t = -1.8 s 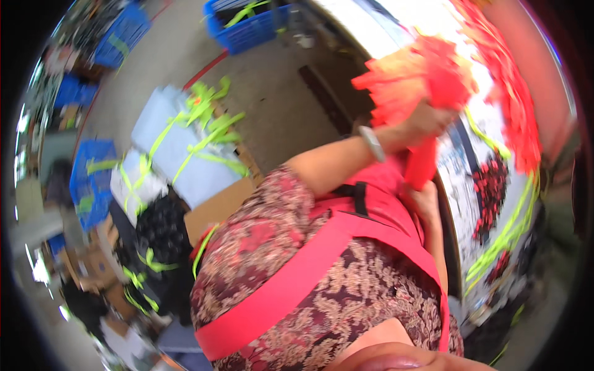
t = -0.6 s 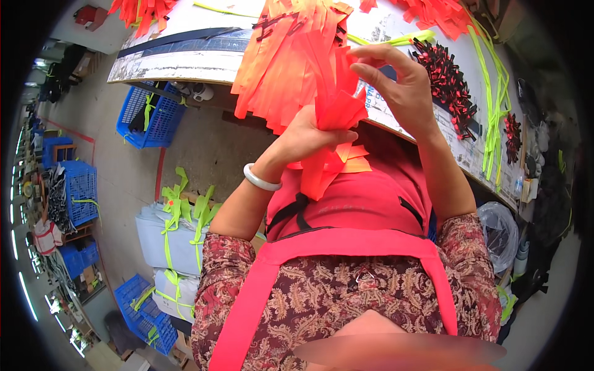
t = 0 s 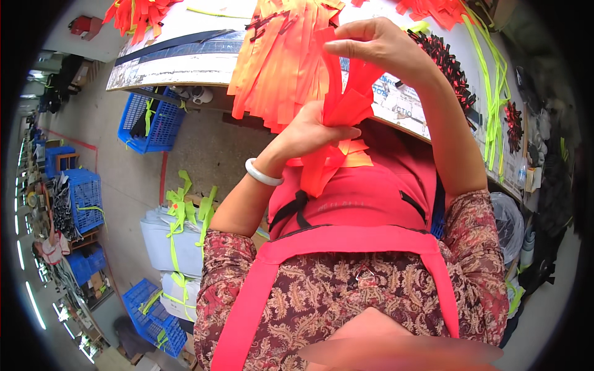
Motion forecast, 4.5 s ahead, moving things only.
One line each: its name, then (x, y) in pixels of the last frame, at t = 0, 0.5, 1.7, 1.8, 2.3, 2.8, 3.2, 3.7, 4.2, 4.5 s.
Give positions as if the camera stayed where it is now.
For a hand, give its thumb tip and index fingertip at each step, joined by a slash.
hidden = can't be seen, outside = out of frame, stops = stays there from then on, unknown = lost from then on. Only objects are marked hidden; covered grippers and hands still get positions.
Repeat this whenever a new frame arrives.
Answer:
bundle of orange zipper tapes: (340, 116) (318, 127) (308, 128) (311, 126) (331, 128) (329, 138) (340, 119) (332, 91) (289, 86) (291, 102)
left hand: (357, 134)/(354, 121) (343, 126)/(345, 116) (326, 115)/(328, 107) (307, 92)/(319, 96) (351, 122)/(350, 107) (347, 123)/(348, 109) (368, 78)/(363, 66) (325, 42)/(335, 47) (253, 20)/(268, 27) (288, 43)/(295, 53)

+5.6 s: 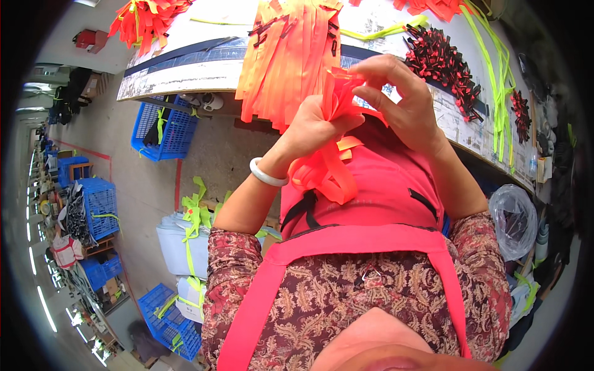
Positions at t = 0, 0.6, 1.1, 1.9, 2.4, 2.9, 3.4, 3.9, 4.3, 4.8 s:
bundle of orange zipper tapes: (334, 130) (334, 139) (334, 140) (336, 113) (333, 119) (330, 106) (332, 123) (332, 124) (300, 122) (293, 139)
single orange zipper tape: hidden hidden hidden hidden hidden hidden hidden hidden (418, 101) (408, 126)
left hand: (357, 121)/(356, 118) (357, 123)/(358, 117) (359, 122)/(361, 116) (346, 72)/(349, 82) (354, 85)/(357, 88) (343, 60)/(353, 70) (320, 71)/(341, 75) (317, 81)/(336, 75) (246, 63)/(264, 53) (284, 92)/(301, 91)
right hand: (360, 92)/(359, 83) (348, 110)/(346, 103) (348, 112)/(349, 103) (334, 124)/(328, 93) (367, 111)/(359, 96) (347, 78)/(334, 39) (339, 112)/(333, 107) (338, 106)/(336, 103) (423, 67)/(412, 67) (398, 104)/(395, 95)

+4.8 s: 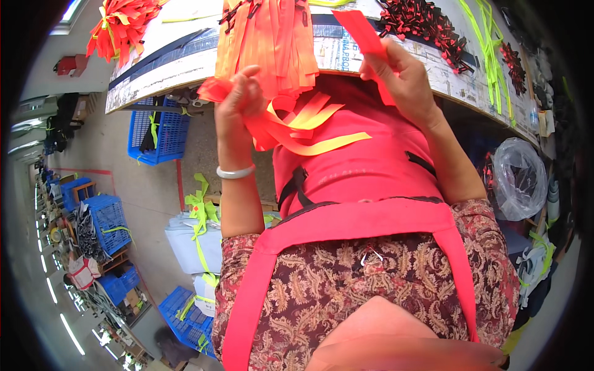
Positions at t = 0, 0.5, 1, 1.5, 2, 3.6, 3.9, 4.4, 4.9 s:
bundle of orange zipper tapes: (262, 119) (296, 117) (304, 107) (313, 107) (315, 100) (326, 110) (327, 107) stops
single orange zipper tape: (383, 83) (329, 114) (335, 107) (341, 116) (350, 102) (351, 102) hidden hidden hidden
handful of black and red zipper sliders: hidden hidden hidden hidden hidden (422, 31) (415, 31) (384, 51) (370, 56)
left hand: (243, 74)/(262, 69) (325, 100)/(319, 98) (331, 90)/(333, 90) (339, 98)/(337, 99) (343, 93)/(344, 96) (351, 106)/(353, 107) (351, 102)/(353, 103) stops
right hand: (367, 61)/(362, 54) (335, 93)/(333, 92) (342, 81)/(337, 85) (345, 96)/(348, 97) (368, 37)/(372, 34) (420, 9)/(416, 15) (411, 13)/(411, 23) (367, 51)/(384, 44) (359, 48)/(369, 49)

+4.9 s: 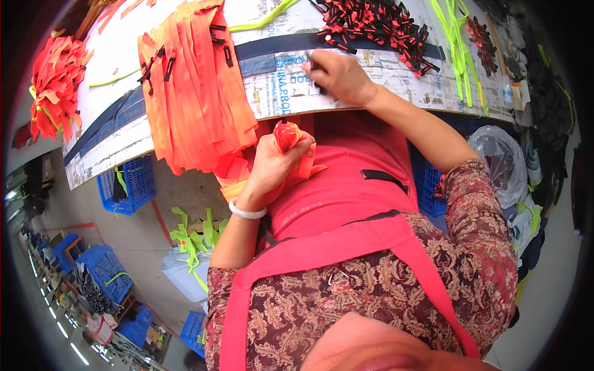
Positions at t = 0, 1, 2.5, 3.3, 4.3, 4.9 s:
bundle of orange zipper tapes: (286, 153) (276, 148) (271, 155) (275, 152) (277, 143) (281, 144)
handful of black and red zipper sliders: (318, 76) (353, 76) (336, 149) (342, 60) (330, 113) (333, 114)
black and red zipper slider: hidden (326, 81) (326, 81) (326, 81) (317, 146) (306, 148)
left hand: (310, 141)/(310, 139) (300, 136)/(303, 136) (301, 142)/(303, 141) (302, 140)/(306, 139) (300, 134)/(304, 127) (301, 136)/(305, 132)
right hand: (305, 70)/(317, 67) (339, 43)/(347, 68) (317, 149)/(313, 151) (329, 60)/(335, 55) (308, 121)/(302, 120) (309, 129)/(305, 128)

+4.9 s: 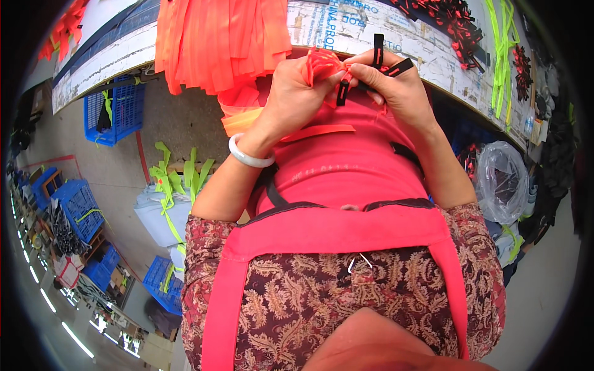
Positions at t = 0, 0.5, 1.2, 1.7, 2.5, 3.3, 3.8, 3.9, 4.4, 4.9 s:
bundle of orange zipper tapes: (316, 78) (316, 78) (290, 81) (278, 80) (284, 82) (303, 87) (296, 92) (298, 93) (301, 91) (279, 89)
single orange zipper tape: (334, 93) (334, 94) (343, 83) (338, 89) (336, 92) hidden hidden hidden hidden hidden
handful of black and red zipper sliders: (387, 63) (381, 64) (382, 68) (376, 75) (370, 74) (369, 93) (366, 103) (364, 104) (369, 101) (367, 96)
black and red zipper slider: (343, 91) (347, 97) (334, 91) (323, 96) (330, 103) (337, 106) (329, 111) (328, 113) (327, 112) hidden
left hand: (342, 76)/(347, 73) (343, 75)/(342, 83) (328, 70)/(333, 65) (317, 66)/(323, 68) (328, 76)/(328, 79) (327, 93)/(329, 85) (323, 94)/(329, 91) (322, 93)/(326, 90) (318, 95)/(320, 91) (316, 91)/(316, 87)
right hand: (357, 69)/(349, 68) (353, 69)/(351, 73) (362, 68)/(357, 76) (346, 77)/(339, 81) (341, 85)/(340, 86) (334, 95)/(336, 83) (328, 104)/(330, 91) stops

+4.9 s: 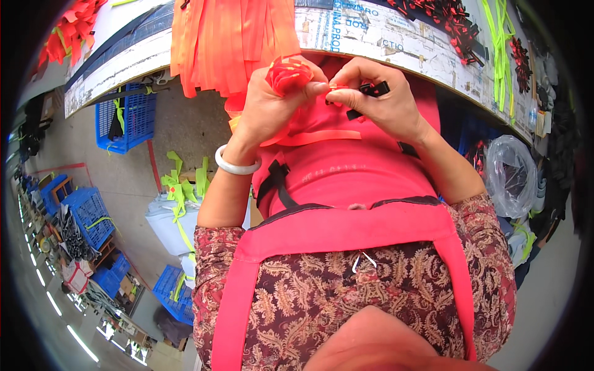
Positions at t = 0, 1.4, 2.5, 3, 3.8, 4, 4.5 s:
bundle of orange zipper tapes: (288, 88) (263, 77) (267, 74) (276, 77) (297, 89) (317, 87) (305, 85)
single orange zipper tape: hidden (307, 85) (309, 75) (313, 75) (335, 88) hidden hidden
handful of black and red zipper sliders: (371, 91) (314, 34) (357, 50) (351, 63) (372, 48) (364, 44) (345, 84)
left hand: (323, 88)/(322, 85) (292, 65)/(290, 56) (303, 66)/(303, 61) (311, 69)/(307, 59) (324, 82)/(326, 75) (341, 90)/(343, 85) (329, 83)/(330, 85)
right hand: (335, 95)/(338, 90) (280, 47)/(278, 44) (314, 46)/(303, 43) (322, 59)/(326, 59) (348, 34)/(340, 44) (331, 36)/(324, 42) (321, 85)/(324, 83)

